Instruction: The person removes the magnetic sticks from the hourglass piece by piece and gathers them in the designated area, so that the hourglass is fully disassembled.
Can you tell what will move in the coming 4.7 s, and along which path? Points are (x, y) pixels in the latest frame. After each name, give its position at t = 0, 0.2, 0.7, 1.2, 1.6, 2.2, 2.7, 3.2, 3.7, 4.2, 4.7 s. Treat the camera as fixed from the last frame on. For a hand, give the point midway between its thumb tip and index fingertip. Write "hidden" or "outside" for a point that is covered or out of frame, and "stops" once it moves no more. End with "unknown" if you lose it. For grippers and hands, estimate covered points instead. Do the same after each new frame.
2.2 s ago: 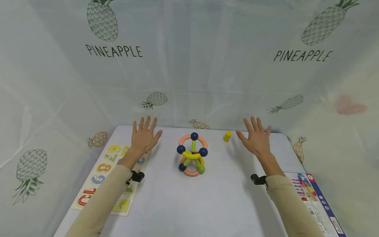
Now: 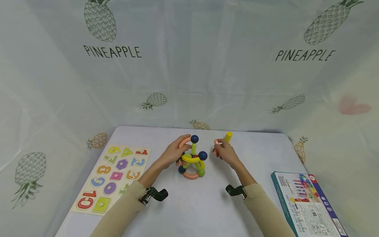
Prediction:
pink curved magnetic stick: (216, 146) (217, 154) (216, 158) hidden hidden hidden hidden hidden hidden (217, 156) (217, 156)
dark blue magnetic ball: (194, 139) (195, 142) (195, 146) (196, 146) (196, 146) (196, 145) (196, 146) (198, 146) (200, 143) (211, 149) (214, 168)
short green magnetic stick: (194, 149) (194, 152) stops
right hand: (216, 144) (218, 150) (217, 153) (195, 146) (193, 148) (193, 148) (194, 147) (195, 147) (197, 145) (210, 149) (215, 170)

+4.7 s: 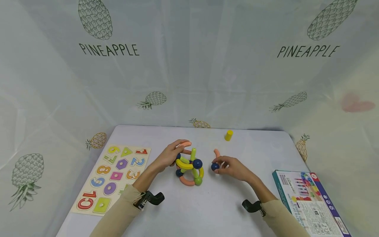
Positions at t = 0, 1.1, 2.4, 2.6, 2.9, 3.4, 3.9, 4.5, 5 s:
dark blue magnetic ball: (215, 167) (214, 185) stops
right hand: (215, 170) (216, 188) (216, 189) (216, 189) (216, 189) (214, 167) (197, 157) (192, 157) (193, 156)

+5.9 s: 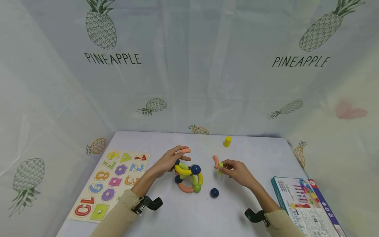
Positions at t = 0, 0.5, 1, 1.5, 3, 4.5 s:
short green magnetic stick: (221, 167) (223, 178) (223, 180) stops
pink curved magnetic stick: (185, 151) (185, 150) (184, 151) (185, 150) (185, 151) (193, 151)
dark blue magnetic ball: (177, 163) (177, 162) (177, 162) (177, 162) (178, 162) (181, 152)
right hand: (221, 170) (224, 177) (224, 179) (225, 179) (186, 153) (199, 153)

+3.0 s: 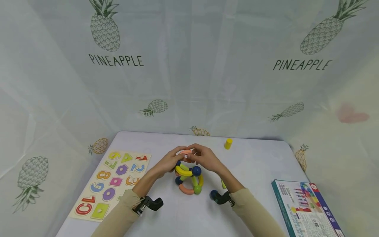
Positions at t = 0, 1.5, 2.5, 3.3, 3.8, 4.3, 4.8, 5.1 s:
pink curved magnetic stick: (186, 152) (193, 152) (192, 154) (208, 153) (221, 156) (221, 162) stops
dark blue magnetic ball: (178, 163) (182, 153) stops
right hand: (186, 154) (199, 155) (191, 157) (207, 153) (222, 155) (223, 160) stops

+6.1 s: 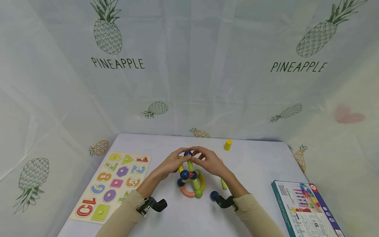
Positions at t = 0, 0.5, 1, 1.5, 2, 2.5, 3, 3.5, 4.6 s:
dark blue magnetic ball: (188, 155) (192, 155) (192, 154) (192, 155) (194, 153) (194, 151) (202, 151) (221, 173) (223, 198)
right hand: (190, 156) (190, 156) (191, 158) (190, 157) (193, 155) (193, 154) (201, 153) (221, 175) (225, 202)

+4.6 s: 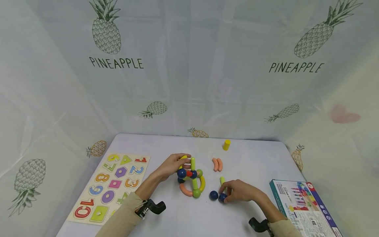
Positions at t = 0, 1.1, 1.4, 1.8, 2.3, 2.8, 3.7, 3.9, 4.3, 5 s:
short green magnetic stick: (193, 164) (193, 164) (193, 163) (192, 163) (198, 160) (221, 166) (228, 184) (228, 184) (228, 184) (225, 183)
right hand: (224, 202) (196, 166) (192, 164) (191, 164) (197, 161) (222, 168) (229, 185) (229, 185) (229, 185) (226, 183)

